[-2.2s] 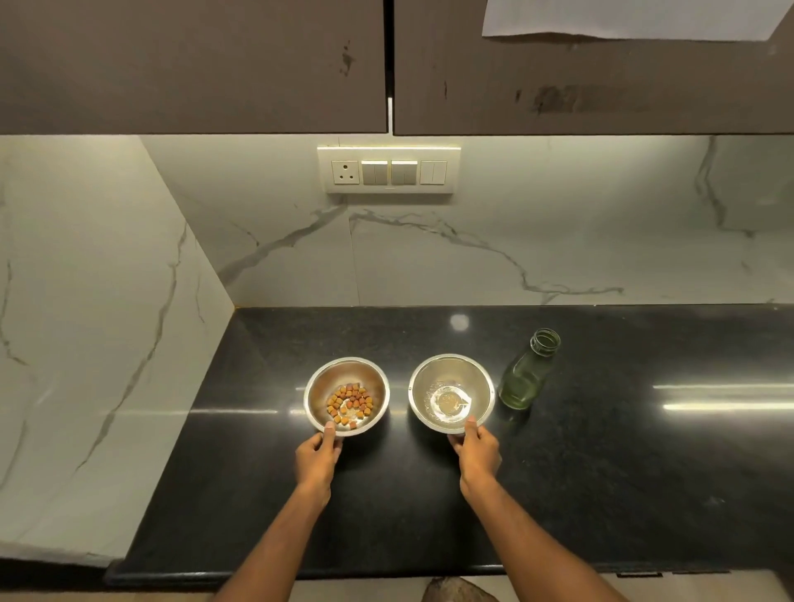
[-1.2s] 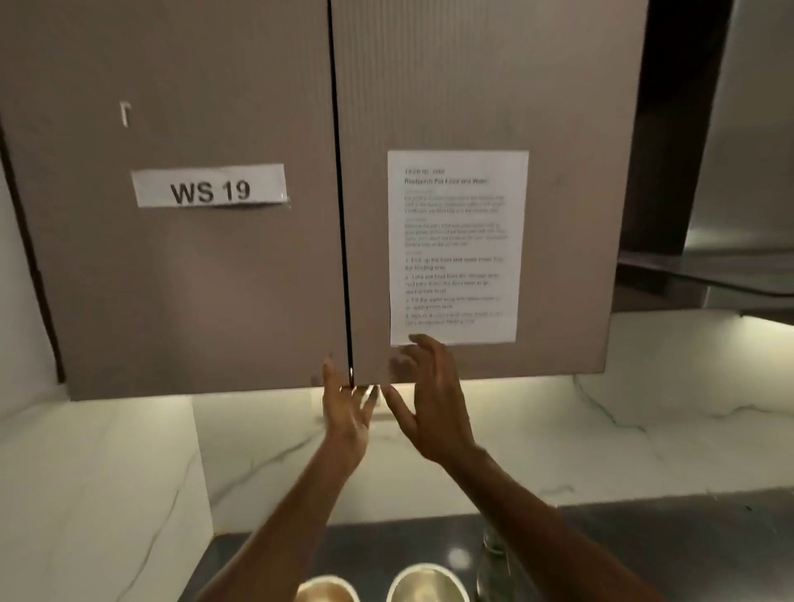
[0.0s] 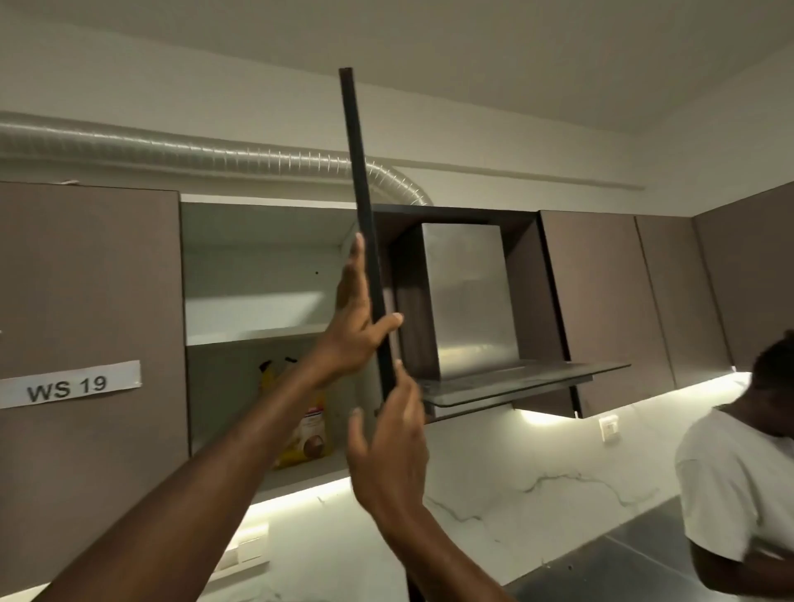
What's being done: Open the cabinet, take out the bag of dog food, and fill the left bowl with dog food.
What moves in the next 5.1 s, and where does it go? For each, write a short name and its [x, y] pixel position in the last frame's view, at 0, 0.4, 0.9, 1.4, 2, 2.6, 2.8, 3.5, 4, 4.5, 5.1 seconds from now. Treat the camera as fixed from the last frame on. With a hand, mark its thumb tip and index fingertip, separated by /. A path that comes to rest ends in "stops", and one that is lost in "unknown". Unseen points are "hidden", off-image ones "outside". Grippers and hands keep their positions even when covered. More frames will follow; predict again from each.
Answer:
brown cabinet door with paper sheet: [378, 323] [438, 319] [488, 308] [488, 308] [488, 308] [488, 308] [488, 308] hidden hidden hidden hidden
yellow dog food bag: [295, 416] [295, 416] [295, 416] [295, 413] [298, 415] [291, 432] [282, 502] outside outside outside outside
left hand: [401, 317]/[366, 240] [454, 313]/[450, 255] [273, 408]/[263, 408] [269, 396]/[275, 408] [270, 404]/[278, 413] [257, 421]/[268, 426] [245, 489]/[255, 488] outside outside outside outside
right hand: [353, 405]/[389, 360] [486, 388]/[517, 355] [338, 438]/[334, 424] [314, 386]/[309, 400] [320, 390]/[320, 405] [320, 402]/[313, 421] [320, 456]/[312, 478] outside outside outside outside

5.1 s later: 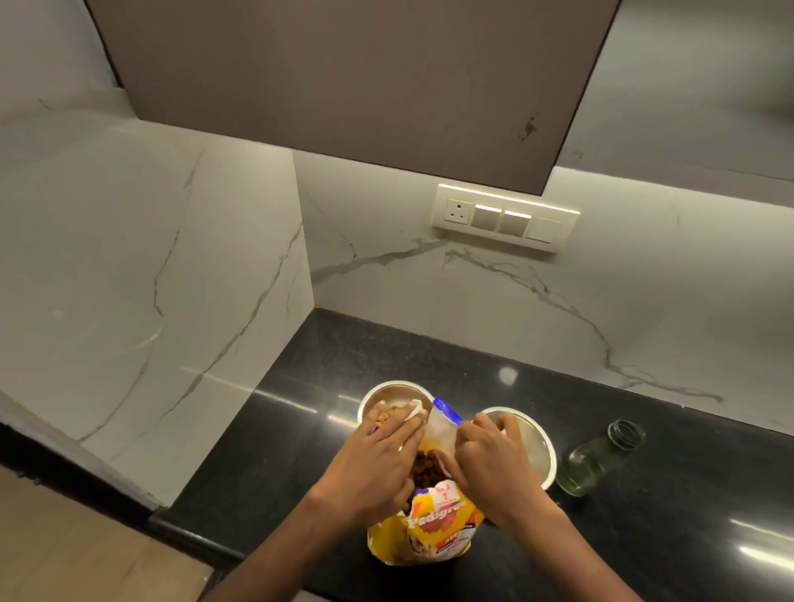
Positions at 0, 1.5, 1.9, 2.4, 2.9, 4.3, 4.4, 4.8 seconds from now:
yellow dog food bag: [426, 490] [439, 476] [468, 480] [465, 465] [467, 458] [464, 467] [464, 472] [444, 478]
left hand: [410, 470]/[427, 415] [439, 508]/[400, 419] [445, 455]/[449, 449] [431, 431]/[452, 442] [428, 422]/[457, 439] [430, 428]/[442, 442] [433, 433]/[443, 444] [438, 457]/[432, 438]
right hand: [439, 459]/[459, 460] [416, 445]/[455, 410] [414, 417]/[464, 404] [405, 395]/[461, 407] [409, 389]/[459, 395] [429, 400]/[472, 409] [437, 401]/[471, 416] [457, 430]/[476, 433]

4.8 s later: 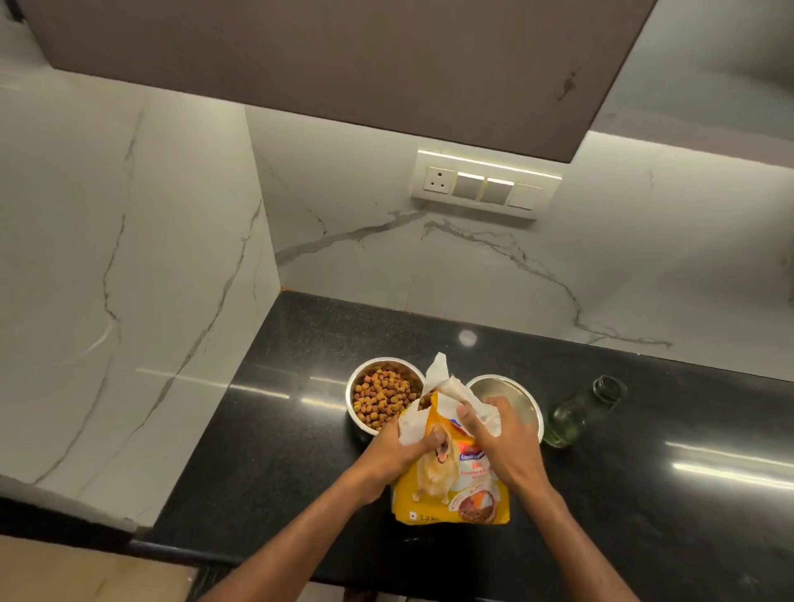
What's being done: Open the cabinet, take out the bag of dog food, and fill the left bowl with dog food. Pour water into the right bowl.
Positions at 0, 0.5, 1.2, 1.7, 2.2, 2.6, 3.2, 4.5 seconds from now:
yellow dog food bag: [449, 453] [449, 477] [463, 496] [449, 468] [461, 289] [445, 311] stops
left hand: [447, 436]/[433, 416] [443, 487]/[423, 434] [430, 497]/[438, 426] [458, 436]/[441, 410] [469, 222]/[443, 249] [443, 260]/[423, 269] [575, 298]/[562, 292] unknown
right hand: [464, 407]/[478, 406] [482, 481]/[504, 434] [530, 497]/[535, 434] [489, 432]/[489, 423] [506, 232]/[505, 240] [489, 271]/[495, 262] [687, 376]/[690, 350] unknown

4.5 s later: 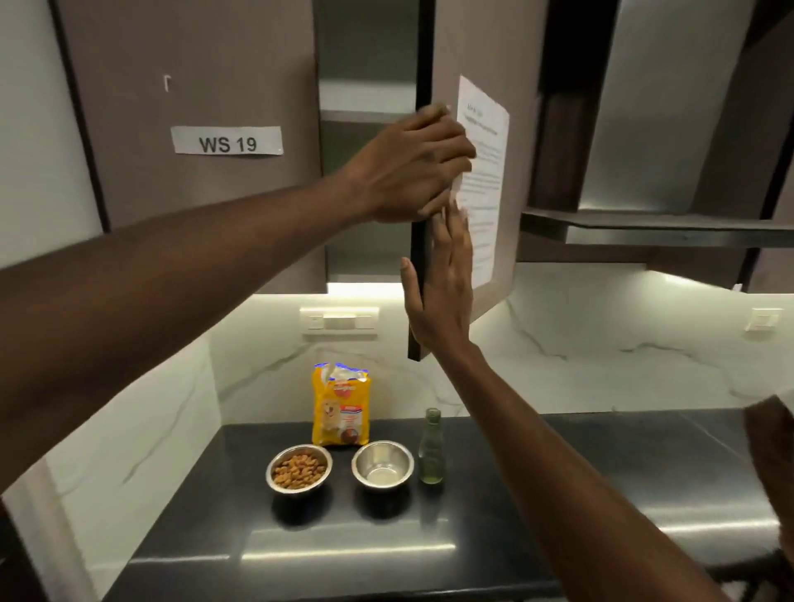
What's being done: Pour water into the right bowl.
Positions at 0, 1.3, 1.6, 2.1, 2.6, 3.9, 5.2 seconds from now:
brown cabinet door with paper sheet: [478, 161] [373, 279] stops
green glass bottle: [432, 448] [432, 448] [432, 448] [427, 440] [440, 438] [429, 431] [411, 406]
left hand: [458, 185]/[454, 155] [323, 384]/[304, 371] [353, 488]/[355, 493] [378, 479]/[374, 481] [374, 480]/[370, 480] [372, 482]/[368, 481] [299, 479]/[301, 494]
right hand: [401, 255]/[439, 212] [426, 359]/[417, 339] [446, 442]/[443, 420] [411, 437]/[412, 425] [420, 448]/[410, 436] [425, 444]/[416, 432] [401, 403]/[416, 398]

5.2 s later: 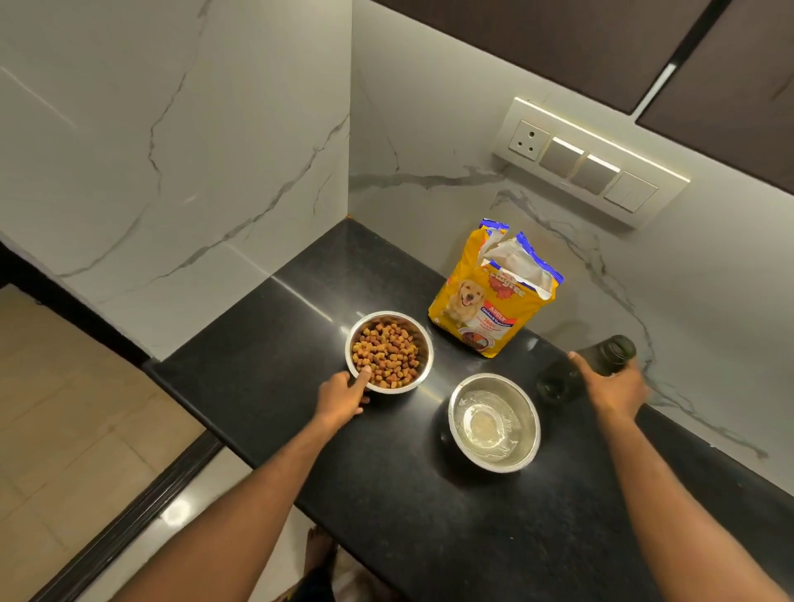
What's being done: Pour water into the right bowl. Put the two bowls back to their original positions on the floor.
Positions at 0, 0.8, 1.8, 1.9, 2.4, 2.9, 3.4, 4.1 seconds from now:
steel bowl with kibble: [388, 353] [305, 393] outside outside outside outside outside outside
steel water bowl: [494, 422] [485, 416] [99, 445] [47, 451] outside outside outside [22, 379]
left hand: [366, 368]/[364, 380] [275, 416]/[284, 415] outside outside outside outside outside outside
right hand: [568, 356]/[599, 358] [511, 439]/[503, 442] [166, 444]/[170, 450] [112, 446]/[117, 453] outside outside outside [55, 384]/[59, 390]

